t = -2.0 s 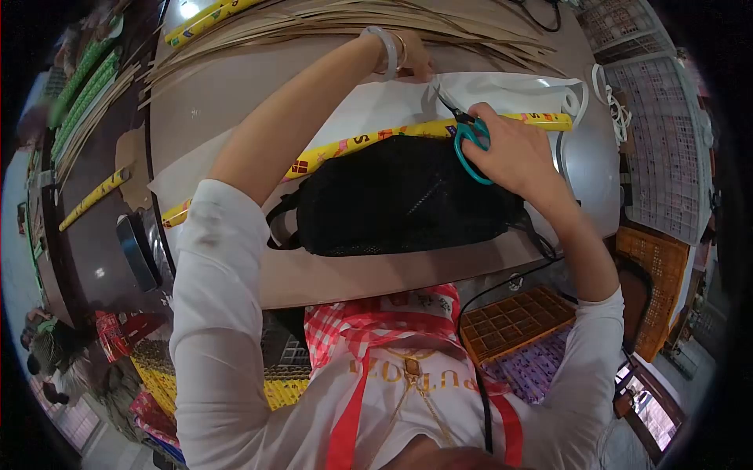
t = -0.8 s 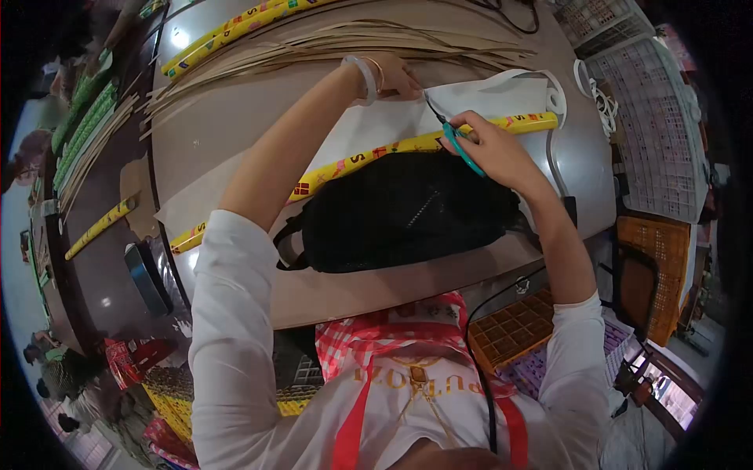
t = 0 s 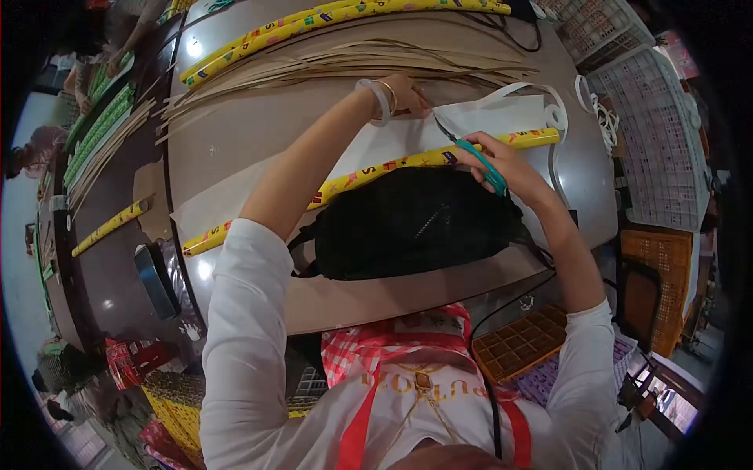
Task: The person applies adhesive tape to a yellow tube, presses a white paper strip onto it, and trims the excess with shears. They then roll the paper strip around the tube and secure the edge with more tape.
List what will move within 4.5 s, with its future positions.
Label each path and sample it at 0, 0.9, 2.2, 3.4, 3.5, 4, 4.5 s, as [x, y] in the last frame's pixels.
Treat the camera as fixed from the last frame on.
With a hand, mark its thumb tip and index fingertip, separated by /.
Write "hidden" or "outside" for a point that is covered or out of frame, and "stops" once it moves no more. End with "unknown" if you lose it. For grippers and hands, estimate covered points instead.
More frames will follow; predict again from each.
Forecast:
teal-handled shears: [469, 149] [472, 141] [474, 138] [367, 177] [366, 178] [356, 177] [355, 170]
left hand: [428, 117]/[424, 106] [422, 111]/[420, 84] [320, 118]/[317, 98] [329, 136]/[336, 127] [329, 136]/[337, 126] [331, 138]/[333, 128] [329, 137]/[330, 129]
right hand: [456, 154]/[460, 149] [478, 158]/[472, 122] [483, 160]/[477, 122] [369, 189]/[382, 162] [367, 188]/[383, 162] [357, 189]/[375, 163] [355, 182]/[378, 165]

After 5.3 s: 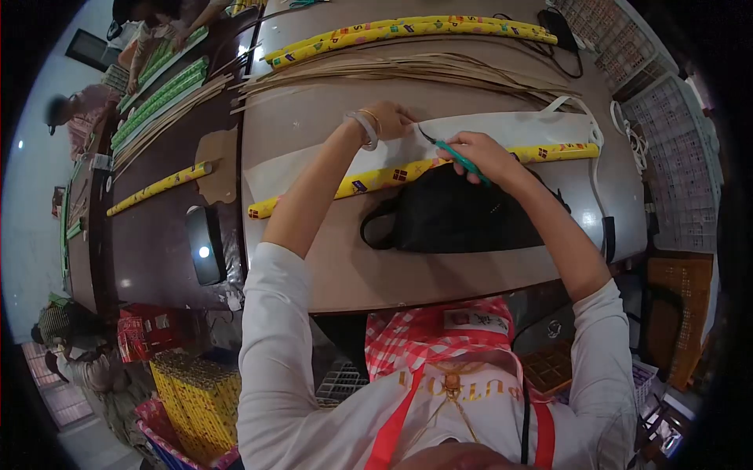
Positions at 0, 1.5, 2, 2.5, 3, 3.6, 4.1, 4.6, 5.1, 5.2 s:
teal-handled shears: [451, 153] [630, 208] stops
yellow patterned tube: [424, 168] [472, 154] [467, 150] [472, 150] [470, 151] [472, 151] [442, 165] [420, 174] [415, 176] [409, 179]
left hand: [407, 131]/[407, 125] [390, 130]/[389, 101] [370, 119]/[370, 96] [350, 92]/[359, 83] [336, 174]/[339, 153] [340, 203]/[336, 186] [339, 203]/[340, 183] [349, 206]/[337, 184] [350, 208]/[332, 178] [350, 214]/[332, 185]
right hand: [443, 148]/[446, 157] [571, 166]/[571, 153] [495, 170]/[491, 152] [498, 170]/[492, 151] [498, 171]/[494, 149] [499, 173]/[491, 153] [511, 177]/[507, 159] [516, 174]/[506, 149] [399, 66]/[409, 61] [391, 64]/[400, 58]

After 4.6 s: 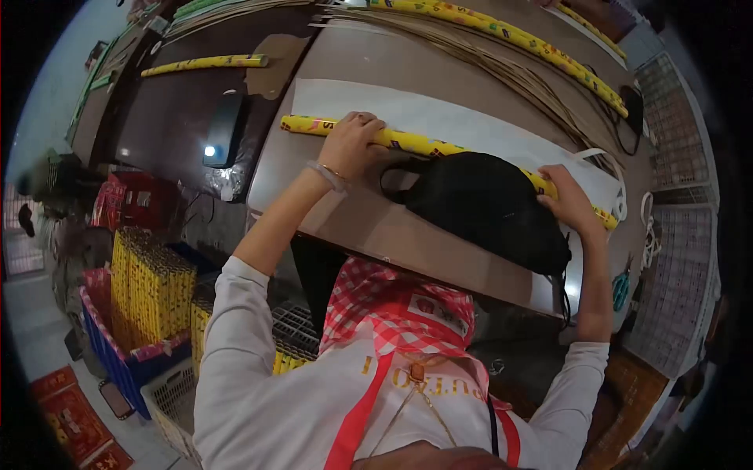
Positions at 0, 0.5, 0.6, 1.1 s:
yellow patterned tube: [459, 153] [456, 148] [450, 147] [413, 156]
left hand: [382, 148]/[381, 125] [384, 150]/[382, 115] [382, 154]/[380, 120] [470, 235]/[497, 223]
right hand: [541, 197]/[542, 172] [484, 58]/[494, 59] [477, 52]/[487, 53] unknown

